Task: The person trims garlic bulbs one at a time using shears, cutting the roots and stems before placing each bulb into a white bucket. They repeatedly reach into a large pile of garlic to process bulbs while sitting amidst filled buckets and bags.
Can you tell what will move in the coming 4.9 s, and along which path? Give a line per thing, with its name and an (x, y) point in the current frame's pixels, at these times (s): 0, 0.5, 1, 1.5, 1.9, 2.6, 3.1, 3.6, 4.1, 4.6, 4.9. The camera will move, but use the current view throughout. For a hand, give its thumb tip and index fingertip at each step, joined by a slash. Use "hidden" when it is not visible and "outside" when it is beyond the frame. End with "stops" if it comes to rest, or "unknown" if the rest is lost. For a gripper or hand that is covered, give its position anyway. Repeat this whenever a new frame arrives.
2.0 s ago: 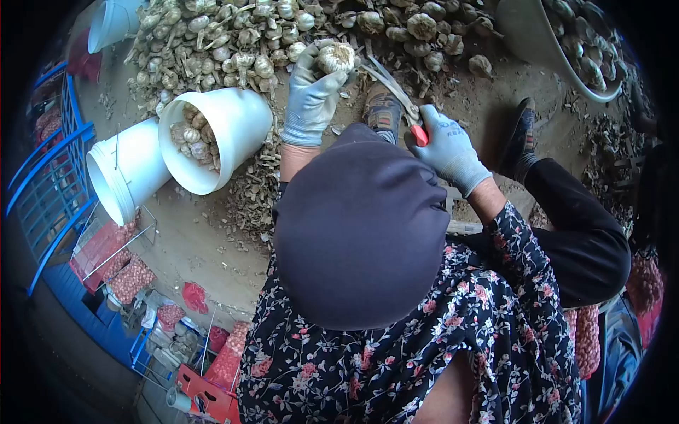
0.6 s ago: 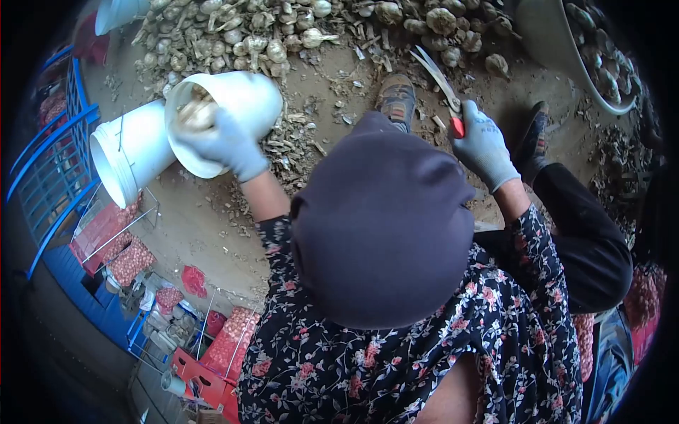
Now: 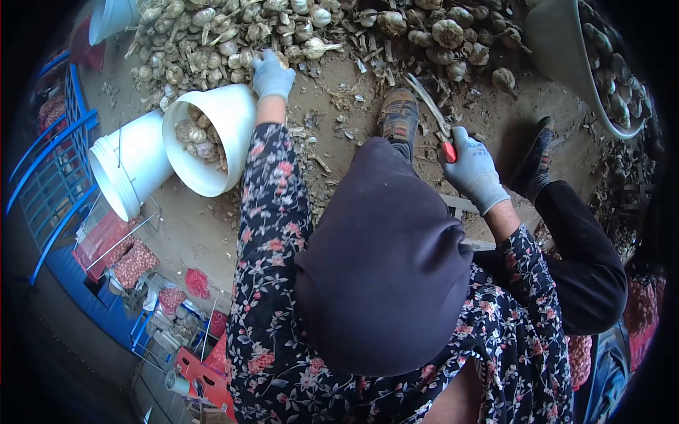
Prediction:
red-handled shears: (443, 131) (409, 117) (443, 113) (426, 94) (460, 138) (461, 123) (441, 130) (407, 108) (429, 128) (444, 143) (435, 122)
large garlic bulb: (276, 58) (346, 70) (375, 74) (382, 81) (367, 72) (181, 137) (202, 128) stops
large garlic bulb: hidden hidden hidden hidden hidden hidden (255, 58) (336, 84) (367, 92) (375, 90) (377, 91)
left hand: (287, 69)/(265, 55) (370, 96)/(330, 56) (402, 97)/(372, 67) (407, 109)/(372, 66) (377, 98)/(368, 62) (196, 128)/(174, 132) (267, 57)/(242, 61) (355, 108)/(336, 66) (390, 113)/(370, 72) (397, 111)/(369, 71) (394, 107)/(364, 72)
right hand: (444, 151)/(456, 141) (410, 147)/(427, 120) (437, 141)/(453, 129) (421, 127)/(441, 112) (449, 163)/(467, 146) (443, 149)/(454, 153) (436, 150)/(446, 137) (411, 133)/(428, 104) (427, 155)/(448, 136) (439, 165)/(458, 149) (436, 147)/(452, 136)

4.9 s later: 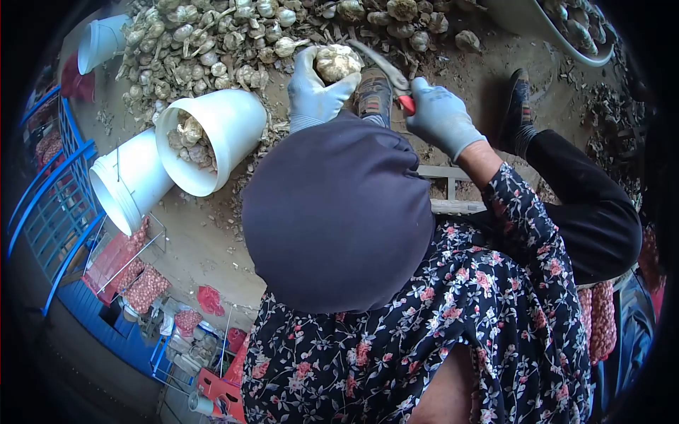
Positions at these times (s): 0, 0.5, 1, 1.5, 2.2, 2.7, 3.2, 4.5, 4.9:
red-handled shears: (400, 84) (406, 102) (411, 103) (401, 103) (402, 89) (379, 97) (375, 71) (341, 69) (317, 56)
large garlic bulb: (337, 64) (349, 77) (351, 75) (319, 63) (183, 132) hidden hidden hidden hidden
small garlic bulb: hidden hidden hidden hidden (248, 80) (277, 64) (315, 54) (287, 79) hidden
left hand: (355, 74)/(324, 50) (383, 125)/(370, 86) (369, 93)/(356, 63) (330, 75)/(320, 50) (203, 121)/(191, 116) (286, 67)/(277, 57) (333, 67)/(313, 40) (275, 62)/(284, 65) (284, 45)/(281, 54)
right hand: (406, 106)/(420, 94) (418, 124)/(426, 100) (422, 129)/(432, 117) (394, 133)/(394, 116) (393, 114)/(403, 120) (380, 118)/(391, 106) (379, 93)/(389, 69) (333, 79)/(342, 92) (308, 65)/(317, 76)

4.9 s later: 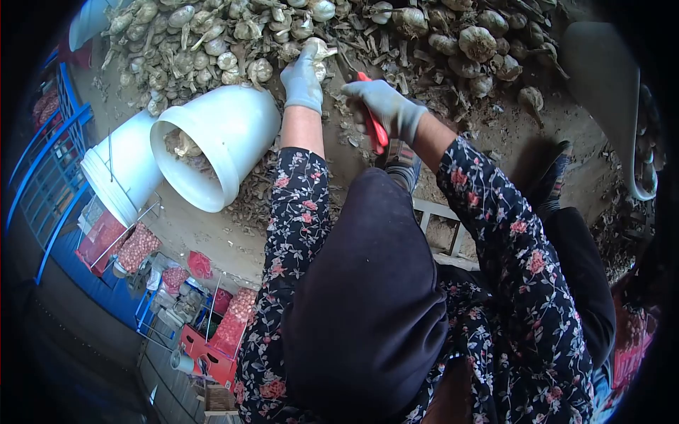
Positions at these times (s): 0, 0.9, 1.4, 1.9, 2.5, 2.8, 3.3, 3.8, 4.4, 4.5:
red-handled shears: (356, 78) (416, 118) (420, 128) (461, 136) (426, 130) (396, 99) (433, 128) (421, 117) (430, 127) (443, 137)
garlic bulb: (315, 50) (364, 83) (380, 94) (177, 177) hidden hidden hidden hidden hidden hidden
garlic bulb: (302, 29) (302, 29) (302, 29) (302, 29) (313, 41) (351, 73) (339, 71) (368, 87) (378, 104) (304, 110)
left hand: (314, 44)/(308, 51) (376, 102)/(353, 64) (394, 114)/(373, 74) (206, 151)/(178, 153) (330, 51)/(302, 37) (365, 81)/(335, 63) (351, 78)/(320, 61) (376, 103)/(365, 68) (386, 117)/(377, 86) (319, 115)/(298, 96)
right hand: (343, 89)/(352, 104) (416, 148)/(433, 118) (414, 156)/(437, 132) (457, 158)/(468, 152) (424, 157)/(439, 145) (398, 131)/(415, 116) (426, 150)/(440, 147) (424, 144)/(439, 118) (434, 157)/(447, 139) (447, 159)/(458, 146)

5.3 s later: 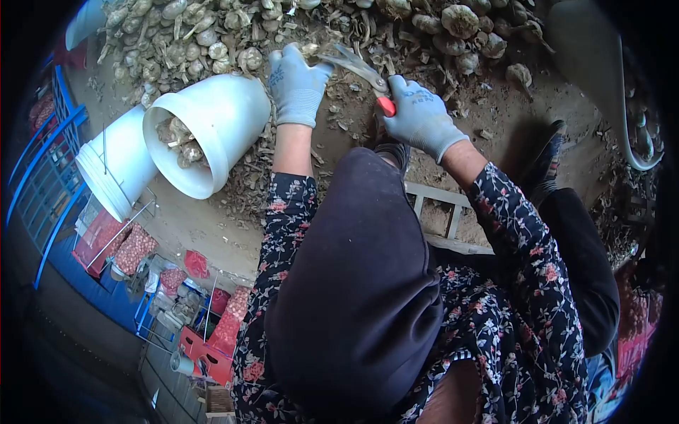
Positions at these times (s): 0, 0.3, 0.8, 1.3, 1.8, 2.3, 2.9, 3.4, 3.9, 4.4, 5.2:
red-handled shears: (380, 86) (401, 91) (421, 98) (419, 106) (437, 117) (435, 104) (400, 81) (423, 85) (425, 120) (420, 117) (402, 103)
garlic bulb: (310, 53) (319, 51) (346, 58) (358, 72) hidden hidden hidden hidden hidden hidden hidden
large white garlic bulb: hidden outside outside outside outside (305, 6) (344, 43) (361, 43) (325, 55) (164, 129) (169, 129)
tiny garlic bulb: hidden hidden hidden hidden hidden hidden hidden (295, 76) (295, 76) (295, 76) (323, 76)
left hand: (328, 64)/(295, 50) (336, 57)/(314, 44) (361, 75)/(340, 33) (378, 89)/(345, 33) (272, 34)/(258, 19) (325, 17)/outside (370, 60)/(337, 25) (379, 62)/(353, 28) (308, 62)/(329, 36) (170, 116)/(172, 107) (338, 88)/(331, 60)
right hand: (385, 108)/(398, 92) (399, 119)/(412, 107) (425, 123)/(437, 99) (420, 135)/(436, 119) (435, 138)/(449, 133) (432, 125)/(449, 116) (403, 110)/(419, 82) (421, 115)/(435, 103) (412, 145)/(424, 128) (409, 143)/(417, 148) (403, 131)/(421, 109)

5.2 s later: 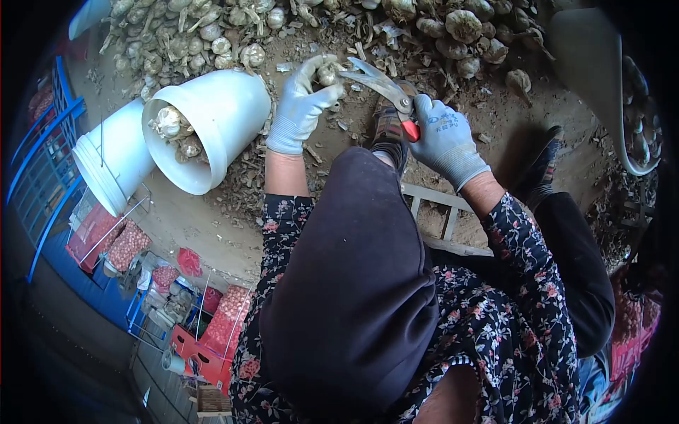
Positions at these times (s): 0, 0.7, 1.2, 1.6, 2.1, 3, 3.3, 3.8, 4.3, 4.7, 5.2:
red-handled shears: (404, 104) (430, 121) (473, 141) (468, 139) (473, 140) (480, 142) (479, 140) (457, 125) (414, 90) (428, 106) (427, 103)
tiny garlic bulb: (327, 74) (301, 67) (311, 59) (318, 54) (63, 223) hidden hidden hidden hidden hidden hidden
garlic bulb: hidden (399, 7) (399, 7) (399, 7) (399, 7) (399, 7) (399, 7) (353, 24) (361, 46) (355, 52) (373, 60)
left hand: (342, 86)/(336, 59) (308, 62)/(311, 55) (343, 20)/(326, 9) (319, 50)/(318, 42) (63, 225)/(63, 215) (329, 143)/(316, 132) (381, 16)/(358, 8) (366, 30)/(339, 12) (377, 61)/(356, 39) (361, 69)/(357, 35) (391, 78)/(388, 54)
right hand: (404, 131)/(422, 110) (427, 144)/(441, 127) (456, 163)/(475, 148) (458, 168)/(476, 156) (452, 155)/(462, 146) (466, 162)/(480, 157) (466, 159)/(479, 154) (449, 146)/(462, 138) (413, 114)/(428, 98) (424, 128)/(439, 113) (430, 129)/(442, 109)

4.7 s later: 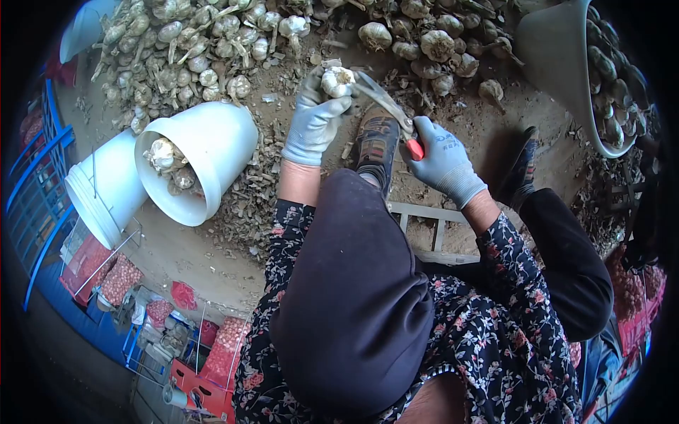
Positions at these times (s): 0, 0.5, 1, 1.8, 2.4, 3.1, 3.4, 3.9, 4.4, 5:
red-handled shears: (407, 126) (406, 124) (410, 160) (435, 121) (418, 115) (391, 93) (392, 100) (416, 112) (399, 120) (389, 133)
garlic bulb: (337, 82) (354, 88) (329, 156) (169, 168) hidden hidden hidden hidden hidden hidden
large white garlic bulb: (294, 28) (294, 28) (294, 28) (294, 28) (293, 28) (326, 60) (345, 64) (355, 79) (354, 86) (331, 92)
left hand: (344, 97)/(338, 66) (371, 104)/(368, 81) (328, 170)/(330, 145) (165, 168)/(156, 165) (296, 29)/(284, 20) (347, 78)/(321, 44) (362, 82)/(334, 45) (367, 95)/(358, 63) (364, 102)/(344, 73) (329, 94)/(332, 74)
right hand: (405, 148)/(418, 132) (411, 148)/(421, 128) (420, 174)/(428, 162) (436, 142)/(447, 130) (420, 134)/(428, 124) (398, 121)/(410, 97) (393, 129)/(407, 101) (412, 135)/(427, 127) (395, 147)/(414, 124) (380, 161)/(389, 141)

